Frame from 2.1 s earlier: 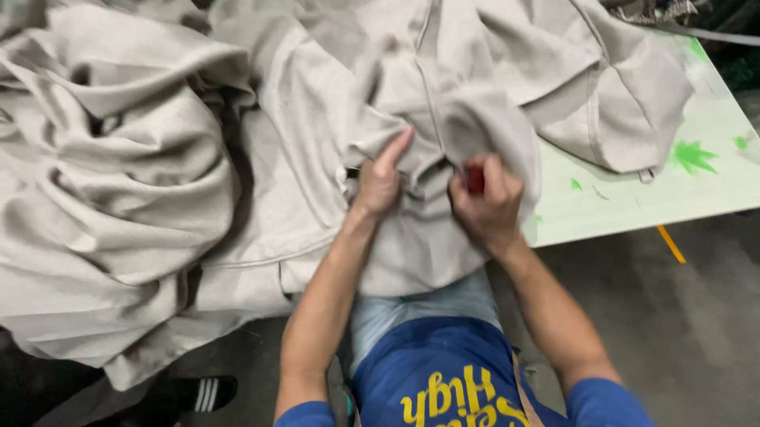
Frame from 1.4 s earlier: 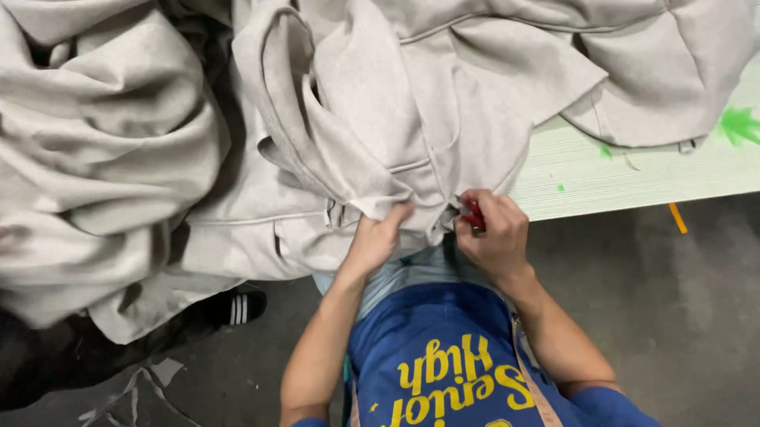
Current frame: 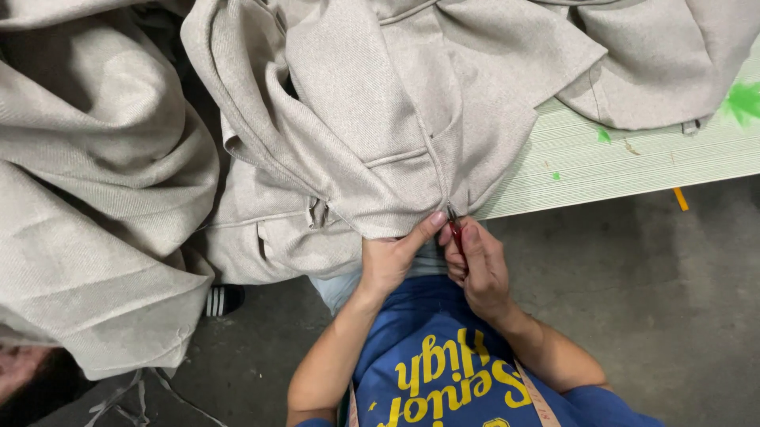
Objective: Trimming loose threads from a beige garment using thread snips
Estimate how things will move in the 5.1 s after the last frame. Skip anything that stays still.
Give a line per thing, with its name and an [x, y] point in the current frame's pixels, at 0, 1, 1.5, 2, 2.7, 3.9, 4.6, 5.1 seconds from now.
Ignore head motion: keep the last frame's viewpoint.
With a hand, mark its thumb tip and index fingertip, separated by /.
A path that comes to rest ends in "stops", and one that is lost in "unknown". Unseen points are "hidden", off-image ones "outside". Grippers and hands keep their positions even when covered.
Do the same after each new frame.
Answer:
beige piped fabric garment: [422, 101] [416, 103] [418, 85] [422, 89] [426, 87] [427, 100] [422, 93] [426, 75]
red thread snips: [457, 232] [453, 227] [471, 217] [487, 217] [468, 233] [470, 230] [507, 252] [514, 200]
left hand: [445, 219]/[431, 198] [443, 218]/[426, 194] [444, 208]/[413, 182] [455, 211]/[409, 185] [447, 214]/[442, 197] [447, 221]/[449, 220] [434, 204]/[441, 227] [394, 213]/[387, 195]
right hand: [474, 223]/[440, 242] [465, 217]/[443, 240] [434, 207]/[439, 194] [477, 210]/[469, 199] [487, 227]/[449, 241] [485, 223]/[452, 241] [493, 236]/[479, 230] [500, 194]/[494, 184]

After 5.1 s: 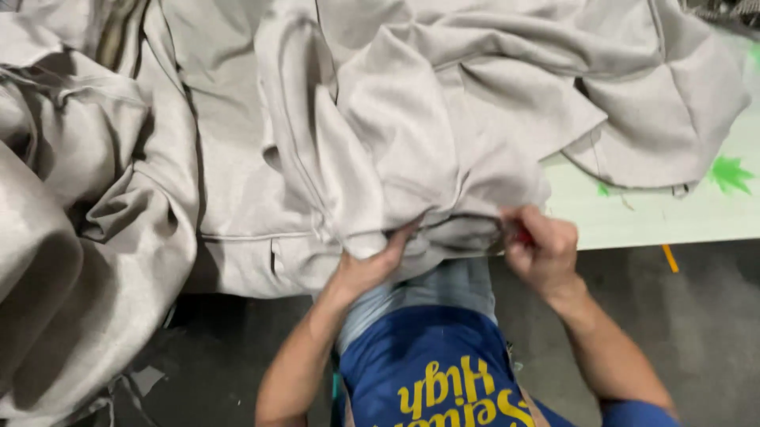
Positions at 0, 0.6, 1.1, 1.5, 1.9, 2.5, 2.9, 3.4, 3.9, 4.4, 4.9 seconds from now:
beige piped fabric garment: [451, 119] [470, 109] [431, 145] [425, 118] [406, 115] [439, 92] [443, 111] [442, 117] [451, 112] [447, 125] [433, 137]
red thread snips: [522, 235] [504, 251] [456, 283] [478, 76] [503, 58] [472, 224] [545, 278] [493, 273] [503, 271] [481, 281] [460, 292]
left hand: [409, 237]/[403, 221] [435, 172]/[433, 161] [319, 245]/[326, 238] [339, 255]/[333, 219] [298, 251]/[313, 226] [372, 240]/[351, 217] [455, 242]/[432, 210] [440, 258]/[421, 229] [459, 244]/[434, 222] [457, 243]/[430, 212] [448, 258]/[436, 226]
right hand: [509, 228]/[505, 219] [496, 241]/[499, 253] [430, 288]/[453, 288] [457, 98]/[495, 79] [493, 82]/[517, 67] [470, 224]/[479, 226] [515, 258]/[554, 282] [477, 252]/[488, 283] [486, 247]/[492, 265] [500, 299]/[504, 318] [477, 275]/[442, 288]

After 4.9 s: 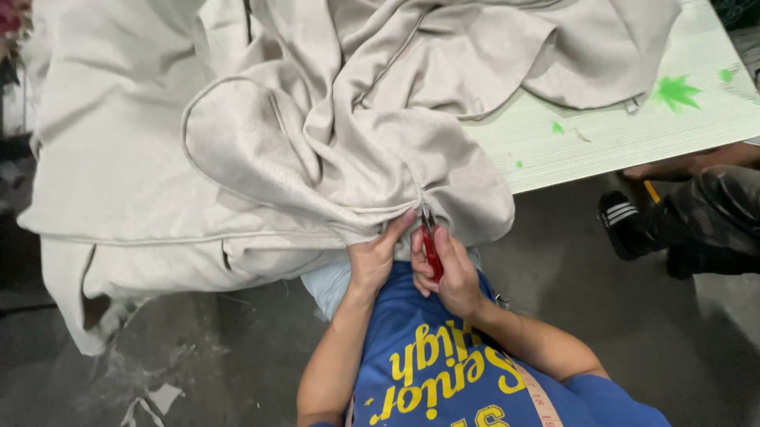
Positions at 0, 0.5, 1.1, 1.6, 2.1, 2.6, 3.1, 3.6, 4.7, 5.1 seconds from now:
red thread snips: [430, 247] [430, 243] [428, 230] [448, 221] [453, 232] [473, 228] [435, 245] [435, 245] [455, 228] [463, 229]
left hand: [416, 217]/[399, 188] [411, 225]/[396, 198] [419, 227]/[404, 200] [420, 230]/[393, 201] [405, 237]/[376, 201] [430, 227]/[408, 199] [426, 229]/[401, 196] [430, 230]/[403, 197] [425, 232]/[401, 204] [397, 233]/[375, 211]
right hand: [443, 227]/[413, 247] [441, 231]/[414, 251] [437, 228]/[425, 253] [410, 226]/[423, 207] [430, 228]/[429, 220] [441, 217]/[446, 216] [448, 242]/[420, 254] [446, 236]/[420, 252] [414, 230]/[431, 210] [450, 226]/[446, 222]

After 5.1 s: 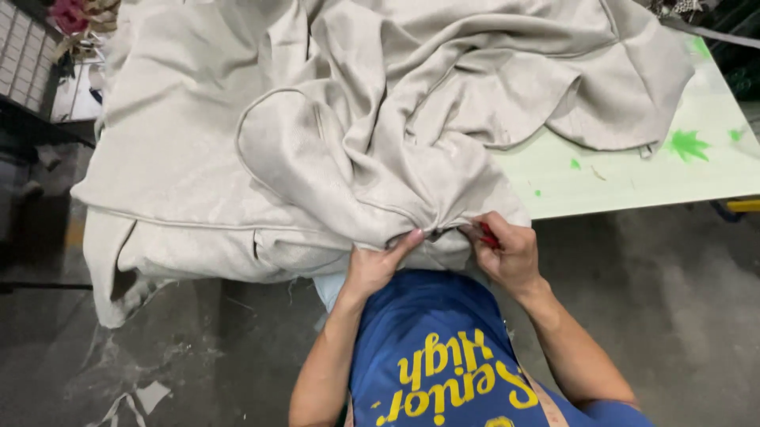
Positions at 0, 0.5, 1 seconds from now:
left hand: [423, 232]/[405, 210] [449, 225]/[432, 215] [439, 227]/[453, 223]

